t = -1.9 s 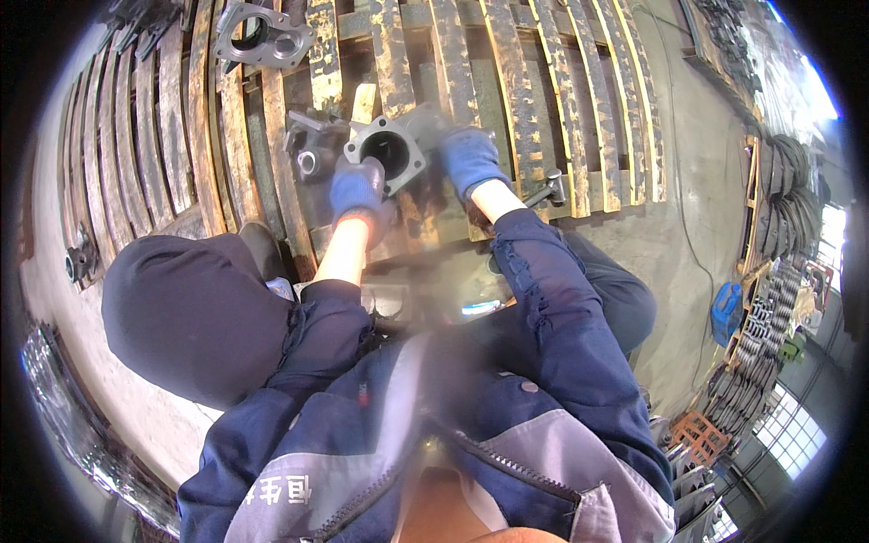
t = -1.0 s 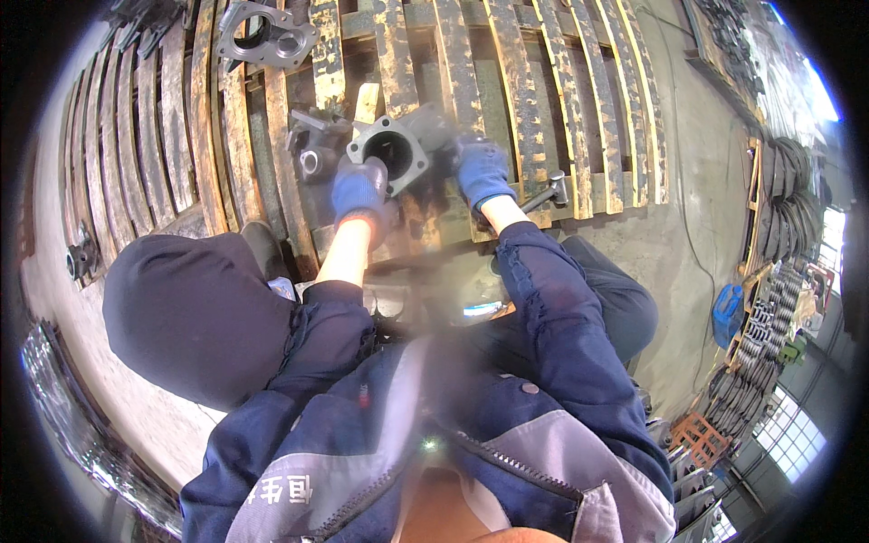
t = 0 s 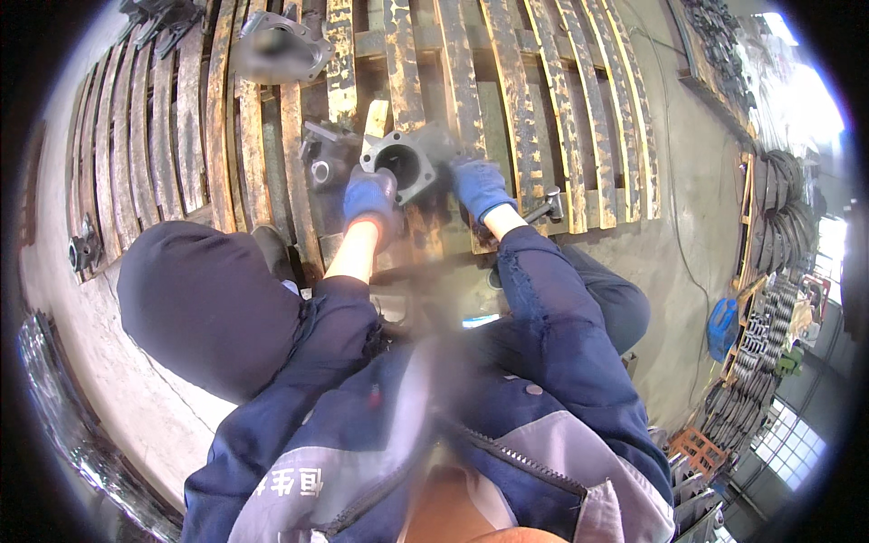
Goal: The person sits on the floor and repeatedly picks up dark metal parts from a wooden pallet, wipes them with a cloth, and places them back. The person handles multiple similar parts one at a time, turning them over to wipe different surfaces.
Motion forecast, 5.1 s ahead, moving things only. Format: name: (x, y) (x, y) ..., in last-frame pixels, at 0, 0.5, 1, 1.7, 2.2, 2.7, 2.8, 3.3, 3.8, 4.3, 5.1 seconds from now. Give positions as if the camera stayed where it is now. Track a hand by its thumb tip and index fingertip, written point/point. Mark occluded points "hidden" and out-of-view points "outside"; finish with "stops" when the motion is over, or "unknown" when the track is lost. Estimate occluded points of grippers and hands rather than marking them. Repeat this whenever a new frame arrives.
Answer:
dark metal housing with square flange: (407, 163) (423, 194) (410, 160) (376, 169) (418, 192) (444, 167) (447, 167) (453, 172) (403, 71) (362, 22) (362, 22)
left hand: (383, 177)/(372, 172) (397, 218)/(391, 206) (388, 170)/(374, 156) (368, 202)/(356, 191) (345, 178)/(355, 182) (378, 190)/(377, 188) (377, 190)/(377, 188) (377, 192)/(378, 190) (385, 190)/(378, 195) (404, 191)/(390, 176) (220, 206)/(217, 200)
right hand: (455, 168)/(458, 163) (488, 158)/(483, 145) (416, 162)/(425, 146) (382, 208)/(385, 166) (435, 187)/(443, 181) (469, 167)/(477, 165) (469, 168)/(482, 166) (471, 173)/(476, 169) (439, 63)/(435, 72) (439, 17)/(433, 27) (508, 71)/(501, 63)

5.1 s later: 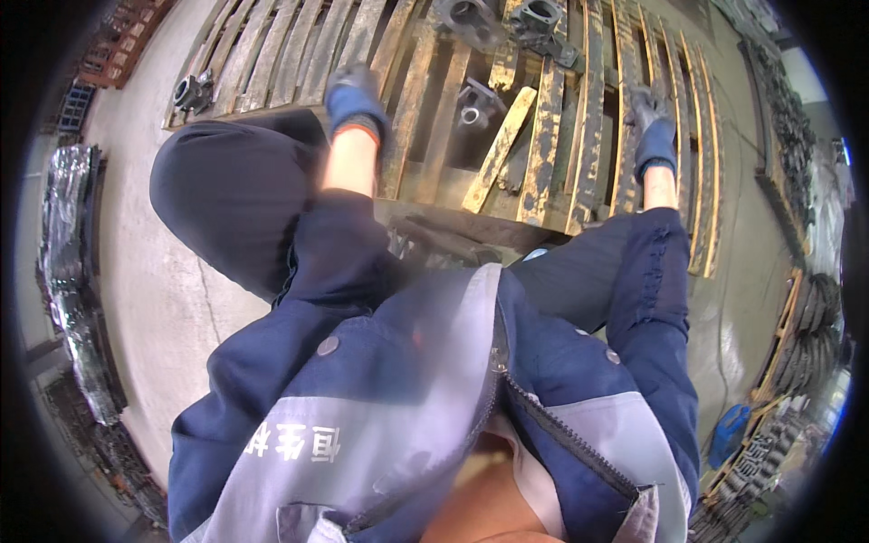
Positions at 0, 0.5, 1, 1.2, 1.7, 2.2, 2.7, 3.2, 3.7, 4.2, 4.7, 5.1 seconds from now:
dark metal housing with round pipe port: (477, 105) (477, 105) (477, 105) (477, 105) (477, 105) (477, 105) (477, 119) (465, 149) (433, 174) hidden hidden hidden
yellow-stained wooden pallet: (543, 84) (543, 84) (543, 84) (543, 84) (543, 89) (537, 88) (532, 88) (533, 88) (528, 87) (529, 87) (532, 87) (573, 111)
left hand: (384, 92)/(380, 89) (361, 177)/(350, 169) (356, 136)/(350, 146) (355, 131)/(351, 143) (346, 125)/(348, 143) (342, 121)/(348, 146) (342, 119)/(352, 144) (334, 119)/(346, 143) (322, 131)/(336, 153) (321, 132)/(336, 153) (345, 137)/(346, 160) (361, 146)/(359, 157)
right hand: (634, 94)/(630, 89) (492, 135)/(483, 140) (436, 169)/(430, 174) (435, 160)/(424, 165) (426, 148)/(420, 160) (451, 147)/(454, 158) (503, 104)/(495, 101) (471, 133)/(475, 150) (457, 192)/(462, 187) (461, 130)/(451, 137) (487, 157)/(471, 162) (474, 164)/(471, 166)

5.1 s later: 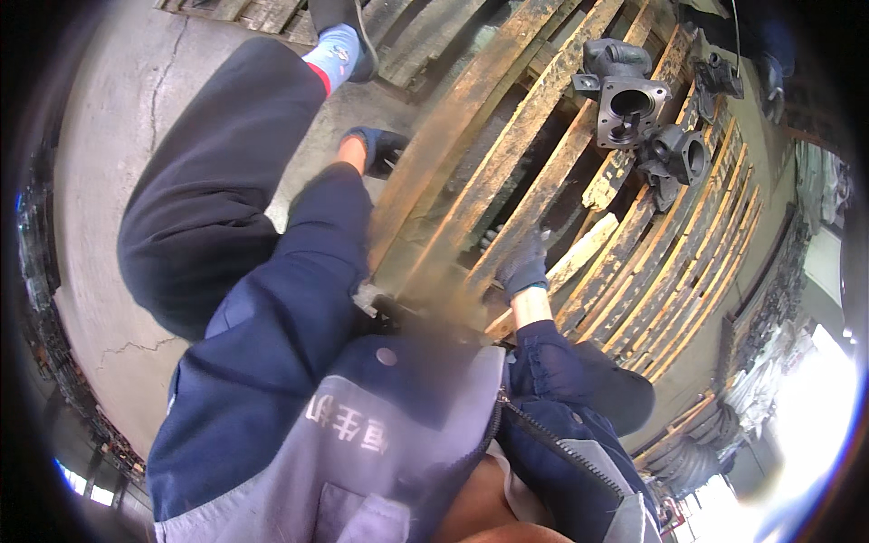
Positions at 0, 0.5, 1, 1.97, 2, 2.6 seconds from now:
dark metal housing with round pipe port: hidden hidden (389, 135) (337, 178) (337, 178) (330, 181)
left hand: (395, 140)/(387, 147) (398, 160)/(394, 157) (395, 123)/(401, 121) (388, 142)/(373, 138) (395, 141)/(381, 139) (336, 151)/(324, 145)
right hand: (513, 238)/(505, 224) (533, 231)/(511, 227) (515, 230)/(506, 219) (502, 224)/(498, 208) (502, 222)/(497, 207) (523, 215)/(512, 221)

